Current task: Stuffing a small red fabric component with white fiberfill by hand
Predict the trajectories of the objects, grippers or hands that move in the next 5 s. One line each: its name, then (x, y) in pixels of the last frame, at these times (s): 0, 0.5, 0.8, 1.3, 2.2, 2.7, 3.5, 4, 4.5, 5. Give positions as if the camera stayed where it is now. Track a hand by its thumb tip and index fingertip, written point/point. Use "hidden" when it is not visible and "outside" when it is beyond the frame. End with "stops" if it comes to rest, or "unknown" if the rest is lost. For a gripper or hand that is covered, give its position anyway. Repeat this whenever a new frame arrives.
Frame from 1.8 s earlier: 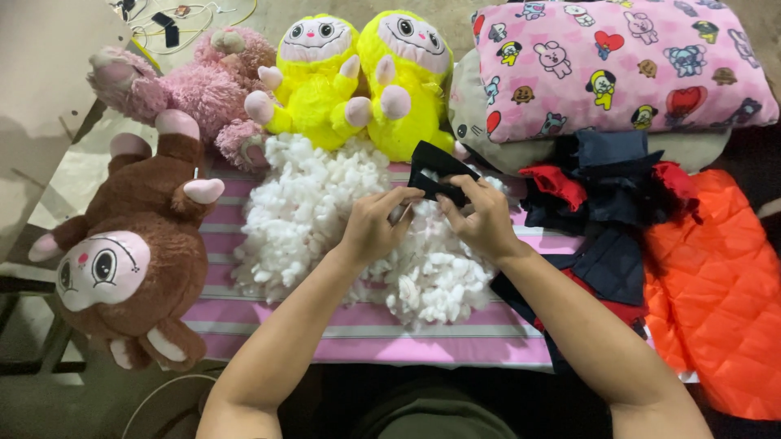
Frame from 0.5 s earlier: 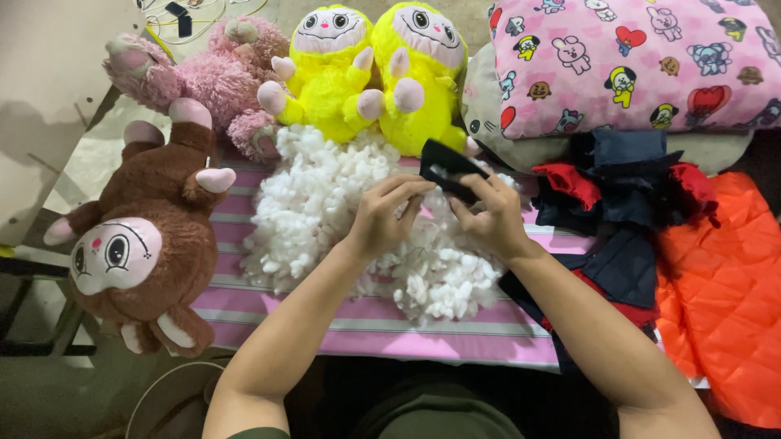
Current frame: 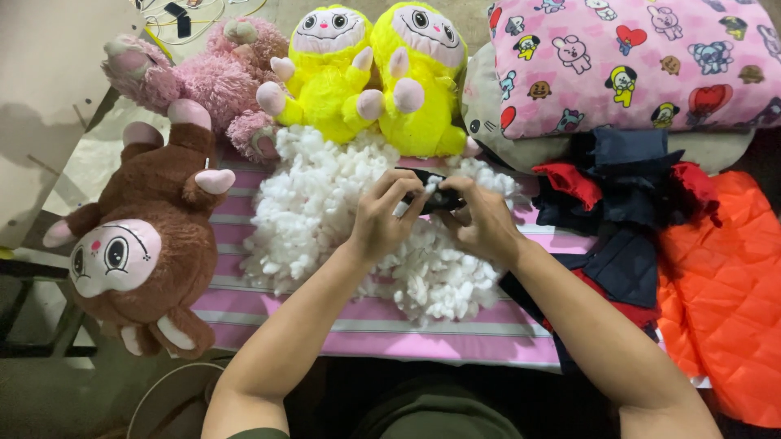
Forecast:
small black fabric pouch: (434, 191) (432, 186) (431, 178) (429, 176) (428, 183) (427, 185) (427, 188) (430, 189) (431, 187) (459, 162)
left hand: (424, 187)/(423, 188) (427, 192)/(431, 190) (436, 198)/(426, 179) (429, 199)/(418, 180) (430, 198)/(434, 189) (431, 202)/(434, 187) (432, 203)/(437, 192) (431, 198)/(433, 192) (429, 201)/(429, 185) (399, 172)/(397, 162)
right hand: (439, 210)/(440, 185) (435, 211)/(432, 190) (447, 199)/(439, 190) (441, 198)/(434, 186) (443, 208)/(437, 194) (441, 205)/(437, 192) (438, 205)/(437, 197) (433, 209)/(440, 194) (431, 205)/(436, 197) (457, 180)/(465, 180)

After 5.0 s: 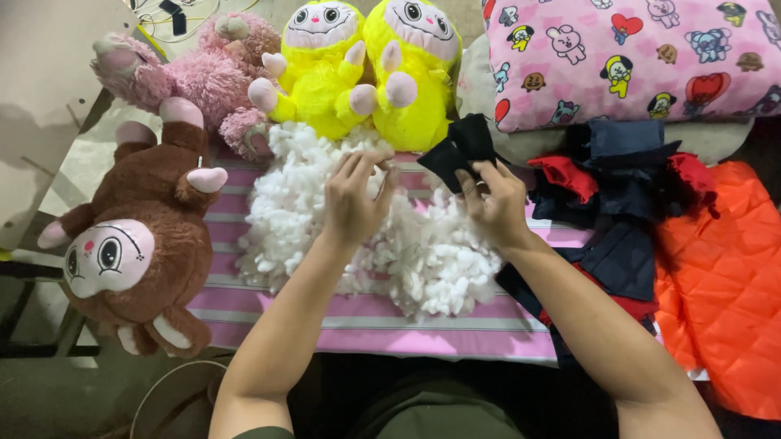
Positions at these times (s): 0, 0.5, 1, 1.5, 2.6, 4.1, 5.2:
small black fabric pouch: (460, 152) (458, 161) (446, 172) (442, 172) (426, 188) (426, 182) (425, 181)
small tuft of white fiberfill: hidden (397, 171) (422, 184) (431, 190) (428, 189) (426, 191) (430, 195)
left hand: (398, 164)/(396, 154) (411, 180)/(410, 178) (415, 189)/(418, 187) (418, 192)/(425, 189) (417, 191)/(423, 187) (417, 184)/(427, 177) (422, 192)/(426, 187)
right hand: (457, 171)/(466, 171) (456, 176)/(466, 167) (445, 197)/(450, 179) (439, 193)/(445, 186) (438, 206)/(435, 201) (443, 201)/(433, 191) (443, 204)/(431, 185)

